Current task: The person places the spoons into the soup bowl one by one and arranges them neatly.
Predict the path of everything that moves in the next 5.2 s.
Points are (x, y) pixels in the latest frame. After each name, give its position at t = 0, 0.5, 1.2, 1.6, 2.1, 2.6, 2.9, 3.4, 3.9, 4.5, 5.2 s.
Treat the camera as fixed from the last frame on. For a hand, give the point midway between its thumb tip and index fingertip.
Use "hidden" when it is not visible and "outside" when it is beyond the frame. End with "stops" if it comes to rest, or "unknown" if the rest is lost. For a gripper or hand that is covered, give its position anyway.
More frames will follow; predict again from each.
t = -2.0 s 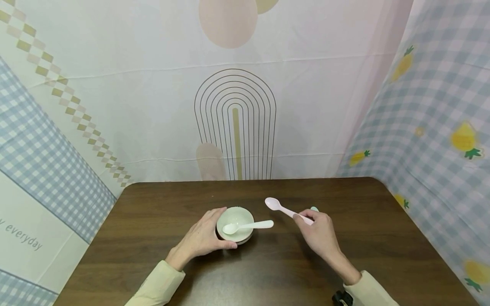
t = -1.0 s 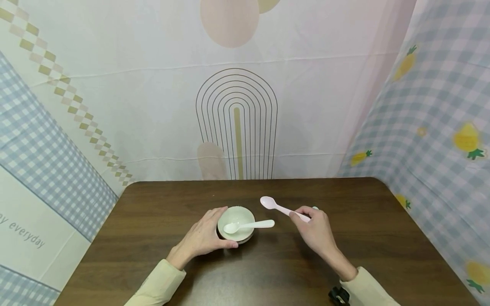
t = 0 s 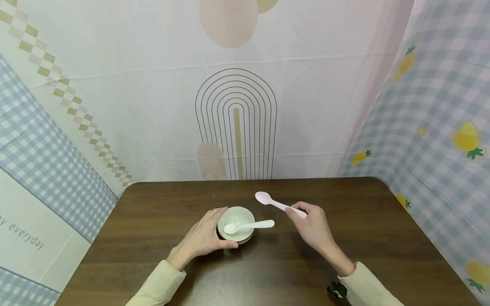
pink plastic spoon: (280, 206) (277, 206) (272, 209) (270, 211) (268, 211) (265, 211) (264, 211) (261, 214) (258, 216) (253, 217) (250, 219)
right hand: (288, 210) (285, 210) (281, 213) (278, 212) (278, 211) (275, 212) (274, 212) (270, 213) (267, 216) (263, 218) (260, 220)

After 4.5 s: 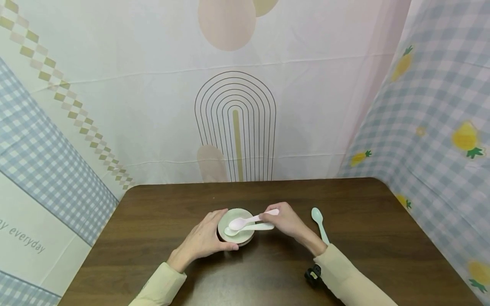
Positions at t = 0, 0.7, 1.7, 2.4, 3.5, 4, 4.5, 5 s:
right hand: (263, 220) (260, 221) (258, 221) (259, 219) (267, 214) (272, 214) (275, 214) (279, 215)

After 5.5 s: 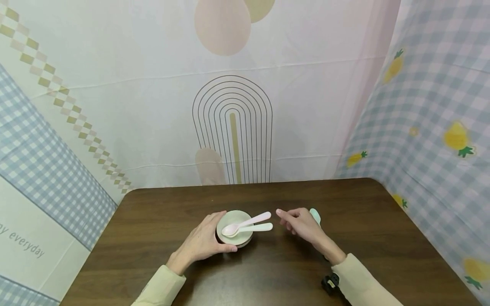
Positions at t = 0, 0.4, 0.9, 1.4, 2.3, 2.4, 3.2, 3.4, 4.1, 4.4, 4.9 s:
mint green plastic spoon: (318, 221) (318, 221) (318, 221) (318, 221) (318, 221) (318, 221) (318, 221) (318, 221) (318, 221) (318, 221) (319, 232)
right hand: (281, 218) (286, 220) (291, 223) (297, 224) (311, 227) (313, 229) (320, 239) (321, 241) (324, 245) stops

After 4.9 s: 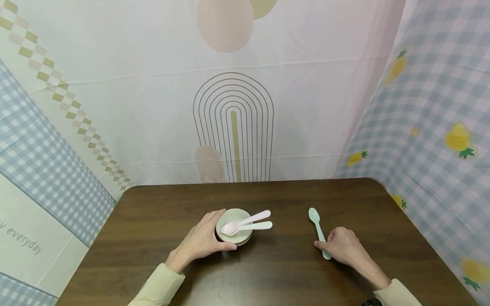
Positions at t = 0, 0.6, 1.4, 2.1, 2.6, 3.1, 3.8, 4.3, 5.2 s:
mint green plastic spoon: (320, 232) (320, 232) (320, 232) (322, 232) (324, 230) (324, 227) (322, 224) (320, 223) (314, 221)
right hand: (324, 246) (326, 246) (326, 245) (327, 245) (325, 238) (328, 232) (328, 230) (326, 229) (322, 228)

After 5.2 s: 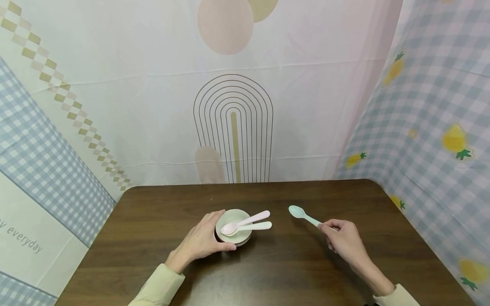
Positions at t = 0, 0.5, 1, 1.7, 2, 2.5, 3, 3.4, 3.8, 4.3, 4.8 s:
mint green plastic spoon: (313, 221) (311, 221) (306, 222) (302, 223) (300, 224) (295, 226) (291, 229) (285, 230) (281, 231) (275, 233) (271, 236)
right hand: (321, 228) (318, 228) (314, 229) (310, 230) (308, 231) (304, 233) (299, 236) (294, 237) (290, 238) (284, 242) (280, 243)

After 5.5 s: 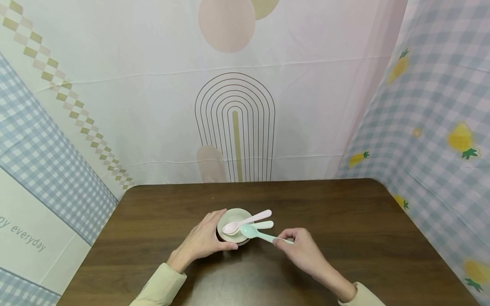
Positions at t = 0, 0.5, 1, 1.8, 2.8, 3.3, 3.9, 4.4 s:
mint green plastic spoon: (266, 237) (262, 238) (258, 237) (254, 237) (251, 237) stops
right hand: (276, 243) (271, 244) (266, 243) (262, 242) stops

